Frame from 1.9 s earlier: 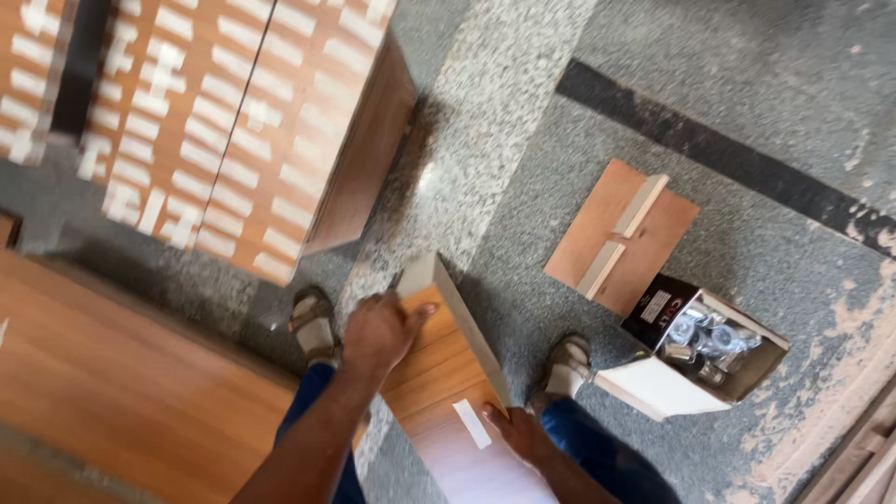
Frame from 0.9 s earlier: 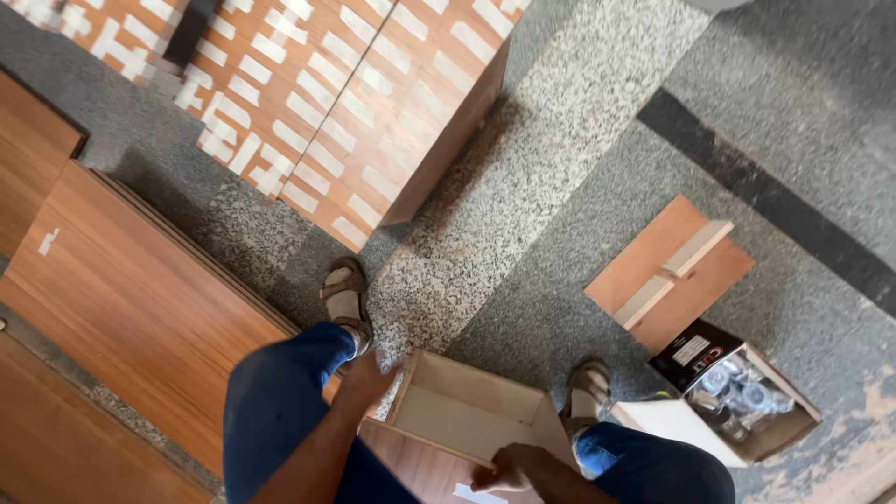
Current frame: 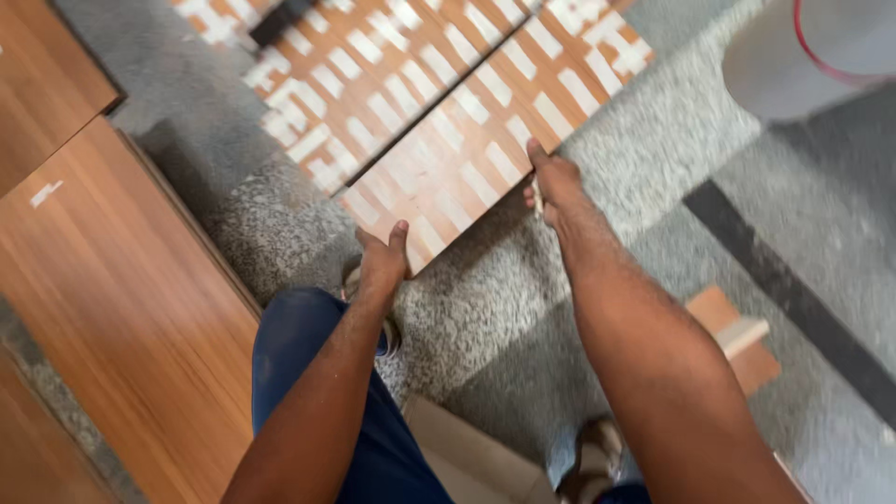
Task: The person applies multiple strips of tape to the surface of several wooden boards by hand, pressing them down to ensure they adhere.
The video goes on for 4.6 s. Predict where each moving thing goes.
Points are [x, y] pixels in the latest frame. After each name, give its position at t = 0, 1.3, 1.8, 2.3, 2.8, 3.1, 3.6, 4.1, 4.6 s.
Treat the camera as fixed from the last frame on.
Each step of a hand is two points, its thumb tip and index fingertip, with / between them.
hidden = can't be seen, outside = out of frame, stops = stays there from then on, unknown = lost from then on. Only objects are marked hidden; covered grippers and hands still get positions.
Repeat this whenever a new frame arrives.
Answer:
wooden drawer with white tape strips: [493, 133] [613, 266] [620, 281] [631, 285] stops
crumpled cream tape wad: [538, 197] [588, 347] [588, 379] [489, 452] stops
left hand: [398, 233]/[356, 237] [490, 231]/[458, 184] [486, 234]/[466, 188] [473, 252]/[473, 244] [481, 250]/[473, 247] [463, 289]/[456, 283] [461, 310]/[453, 296] [451, 312]/[446, 301] [440, 296]/[437, 290]
right hand: [526, 148]/[523, 174] [617, 301]/[595, 309] [588, 363]/[586, 371] [494, 315]/[524, 237] [492, 300]/[531, 228] [490, 305]/[522, 230] [488, 303]/[501, 253] stops

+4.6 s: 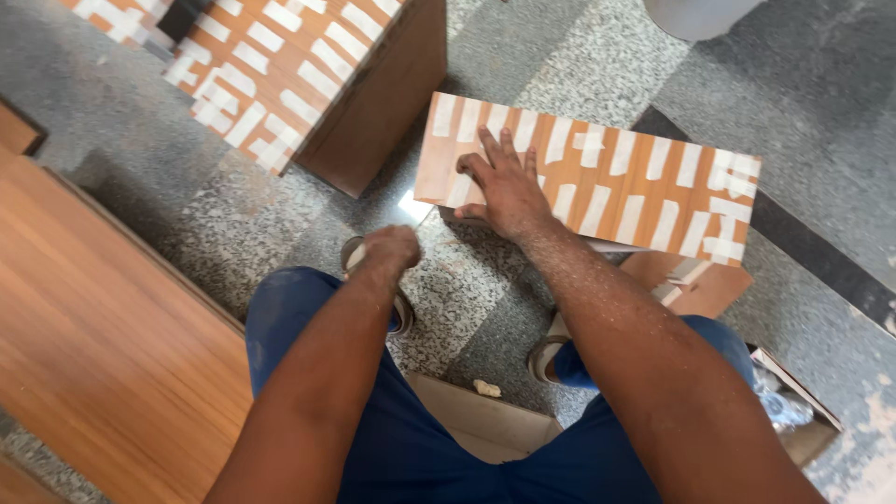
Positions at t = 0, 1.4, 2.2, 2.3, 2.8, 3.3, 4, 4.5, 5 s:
bunch of peeled white tape strips: hidden [449, 198] hidden hidden hidden [510, 176] [511, 174] [512, 172] [491, 221]
left hand: [413, 245]/[410, 243] [454, 204]/[445, 198] [444, 265]/[425, 269] [443, 241]/[423, 253] [408, 183]/[396, 161] [505, 184]/[507, 175] [493, 187]/[502, 176] [503, 192]/[514, 164] [478, 253]/[476, 246]
right hand: [456, 221]/[462, 172] [493, 219]/[523, 153] [491, 221]/[522, 157] [490, 223]/[521, 156] [504, 198]/[504, 188] [508, 213]/[540, 155] stops

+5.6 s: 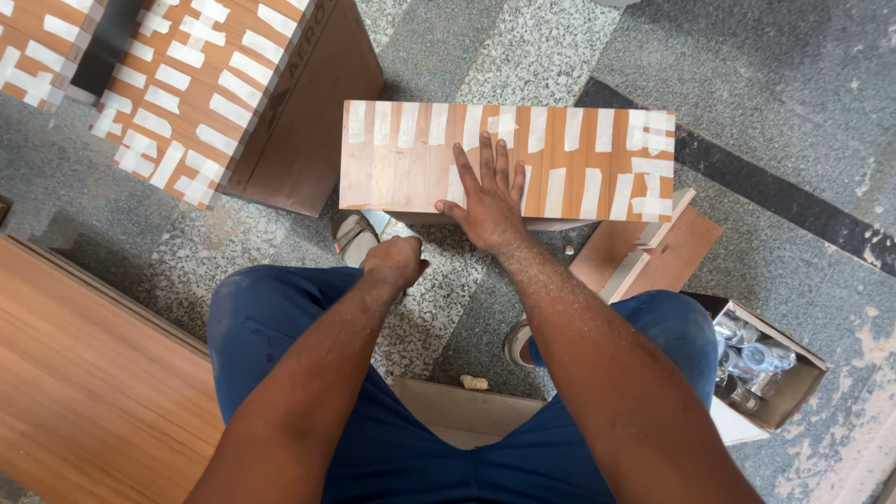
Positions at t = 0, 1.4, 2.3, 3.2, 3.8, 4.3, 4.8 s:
bunch of peeled white tape strips: hidden hidden [457, 224] [462, 220] hidden hidden [460, 250]
left hand: [423, 266]/[413, 258] [446, 197]/[457, 173] [458, 251]/[444, 237] [472, 230]/[471, 227] [491, 183]/[497, 168] [498, 194]/[488, 183] [486, 246]/[469, 244]
right hand: [438, 207]/[459, 146] [472, 218]/[500, 143] [471, 217]/[504, 142] [480, 213]/[504, 170] [475, 219]/[533, 137] [483, 224]/[524, 138] [501, 228]/[516, 140]

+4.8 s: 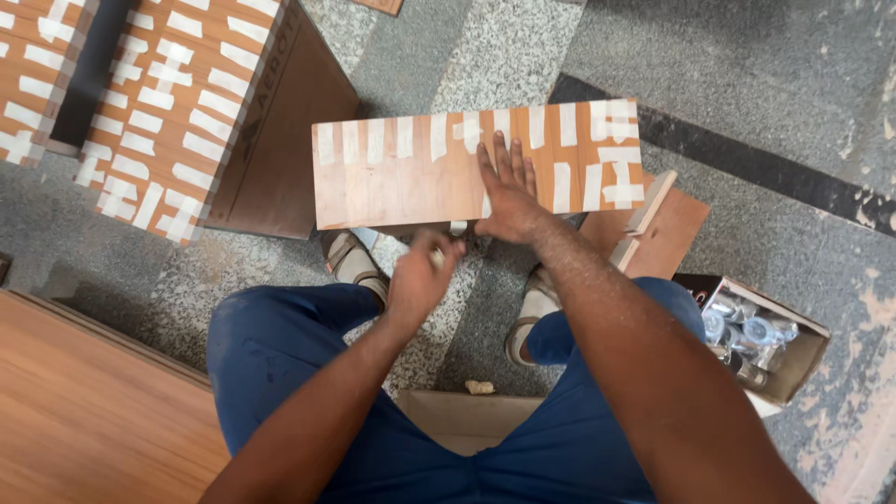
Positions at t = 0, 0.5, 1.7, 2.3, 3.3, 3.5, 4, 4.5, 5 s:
bunch of peeled white tape strips: [438, 256] [434, 244] hidden [486, 219] [495, 253] [489, 198] [478, 184] [475, 187] [471, 187]
small clump of white tape strips: hidden hidden hidden hidden hidden hidden [521, 184] [526, 229] [511, 228]
left hand: [463, 250]/[447, 249] [445, 237]/[445, 247] [482, 209]/[492, 158] [490, 251]/[480, 239] [495, 251]/[499, 243] [504, 194]/[496, 194] [490, 171]/[482, 174] [486, 177]/[481, 177] [484, 176]/[479, 177]
right hand: [479, 229]/[482, 141] [493, 191]/[491, 141] [495, 221]/[526, 136] [498, 217]/[520, 155] [519, 187]/[539, 145] [531, 173]/[539, 159] [529, 182]/[534, 193] [537, 250]/[544, 250] [528, 283]/[528, 256]

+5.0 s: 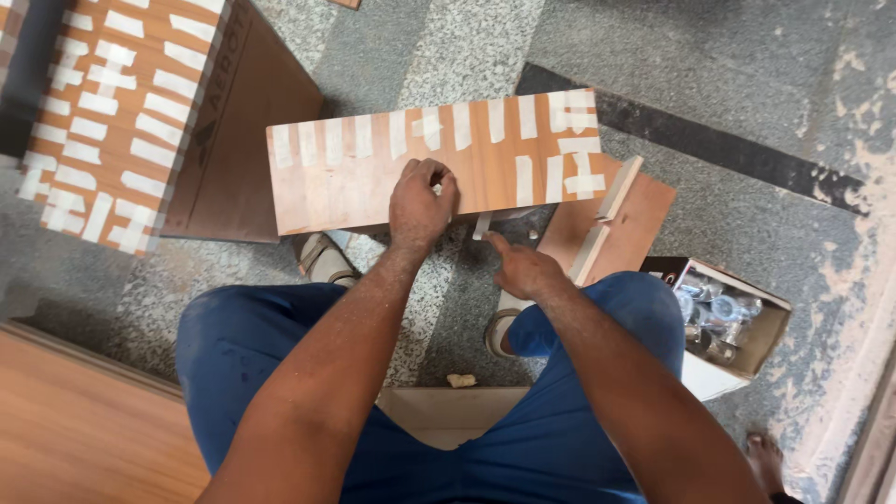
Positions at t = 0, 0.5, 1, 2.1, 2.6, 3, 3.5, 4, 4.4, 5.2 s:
small clump of white tape strips: [482, 228] [531, 192] hidden [503, 226] [572, 192] [574, 157] [575, 162] [568, 154] [565, 196] [540, 244]
right hand: [499, 283]/[499, 256] [516, 192]/[530, 177] [536, 158]/[538, 162] [521, 267]/[522, 248] [552, 202]/[566, 193] [563, 161]/[569, 158] [564, 165]/[568, 160] [561, 161]/[567, 154] [570, 210]/[567, 204] [522, 284]/[552, 285]

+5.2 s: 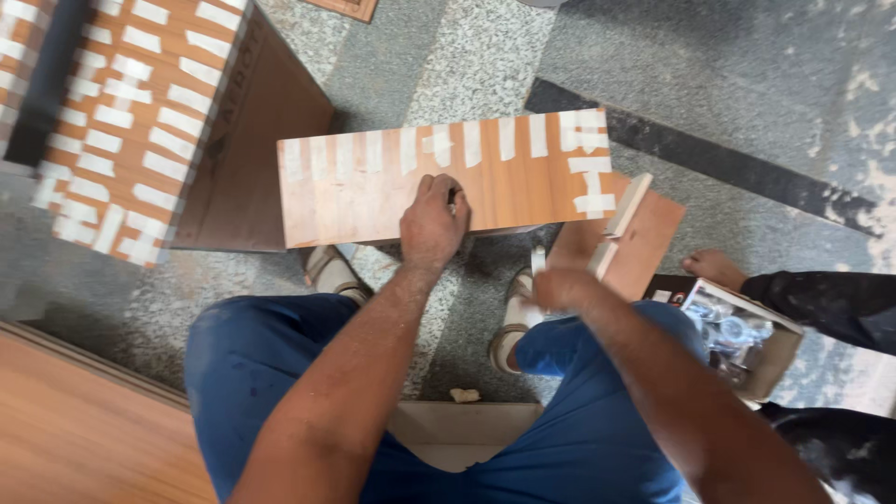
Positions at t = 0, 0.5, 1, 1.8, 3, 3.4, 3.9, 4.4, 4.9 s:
small clump of white tape strips: [538, 262] [568, 214] [614, 170] hidden [576, 154] [572, 155] hidden hidden hidden
right hand: [519, 302]/[548, 303] [549, 210]/[562, 208] [606, 176]/[613, 172] [580, 163]/[578, 157] [570, 159]/[578, 152] [571, 155]/[574, 148] [582, 160]/[586, 158] [575, 160]/[573, 153] [578, 158]/[572, 150]

